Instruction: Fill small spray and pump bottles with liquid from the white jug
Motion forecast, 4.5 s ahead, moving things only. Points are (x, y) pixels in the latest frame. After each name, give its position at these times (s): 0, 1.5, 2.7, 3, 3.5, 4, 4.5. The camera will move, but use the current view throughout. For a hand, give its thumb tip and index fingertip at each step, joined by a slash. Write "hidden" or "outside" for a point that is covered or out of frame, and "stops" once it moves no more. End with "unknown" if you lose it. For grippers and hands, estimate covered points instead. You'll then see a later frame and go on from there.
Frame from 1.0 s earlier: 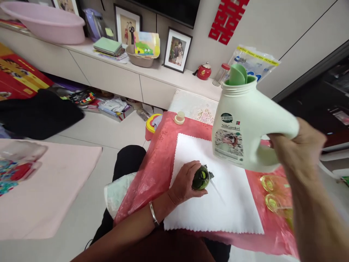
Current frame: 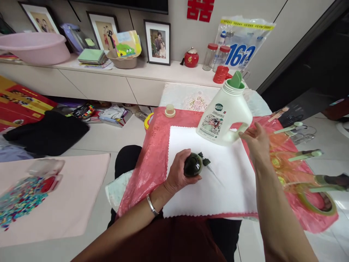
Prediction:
black pump head with tube: (206, 162) (221, 147) (193, 161) (192, 161) (191, 160) stops

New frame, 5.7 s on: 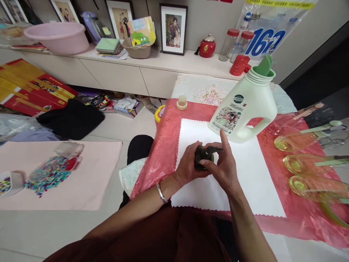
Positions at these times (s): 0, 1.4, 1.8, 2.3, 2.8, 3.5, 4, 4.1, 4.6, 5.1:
dark green bottle: (203, 159) (202, 159) (201, 159) (201, 159) (211, 156) (210, 161) (226, 159) (240, 158) (283, 157) (279, 157)
black pump head with tube: (207, 151) (208, 153) (209, 152) (207, 150) (231, 145) (222, 153) (250, 154) (269, 155) (312, 151) (306, 152)
left hand: (213, 172)/(200, 143) (210, 170)/(200, 143) (208, 168)/(200, 144) (208, 166)/(200, 144) (212, 177)/(200, 143) (210, 173)/(205, 145) (211, 173)/(205, 147) (209, 170)/(205, 147) (207, 165)/(207, 149) (205, 164)/(209, 151)
right hand: (202, 158)/(222, 131) (203, 157)/(212, 136) (204, 158)/(212, 136) (197, 158)/(213, 137) (223, 151)/(231, 136) (225, 156)/(224, 146) (254, 152)/(249, 150) (276, 153)/(270, 149) (318, 153)/(309, 147) (313, 152)/(307, 145)

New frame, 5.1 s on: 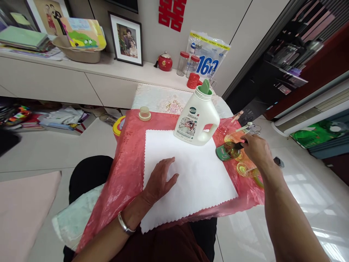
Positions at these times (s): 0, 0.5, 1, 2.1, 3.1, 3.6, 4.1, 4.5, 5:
white jug with green spout: (196, 116) (196, 116) (196, 116) (196, 116) (196, 116) (196, 116) (196, 121) (200, 122) (185, 143)
left hand: (174, 173)/(176, 159) (174, 172)/(176, 160) (174, 172)/(176, 161) (154, 174)/(160, 155) (153, 177)/(160, 155) (154, 172)/(164, 148) (150, 173)/(159, 153) (145, 179)/(149, 160) (154, 181)/(159, 164)
right hand: (244, 144)/(241, 139) (245, 144)/(242, 136) (241, 146)/(239, 138) (190, 173)/(195, 151) (189, 176)/(193, 153) (190, 169)/(195, 146) (208, 123)/(212, 122) (211, 119)/(210, 123) (204, 149)/(205, 141)

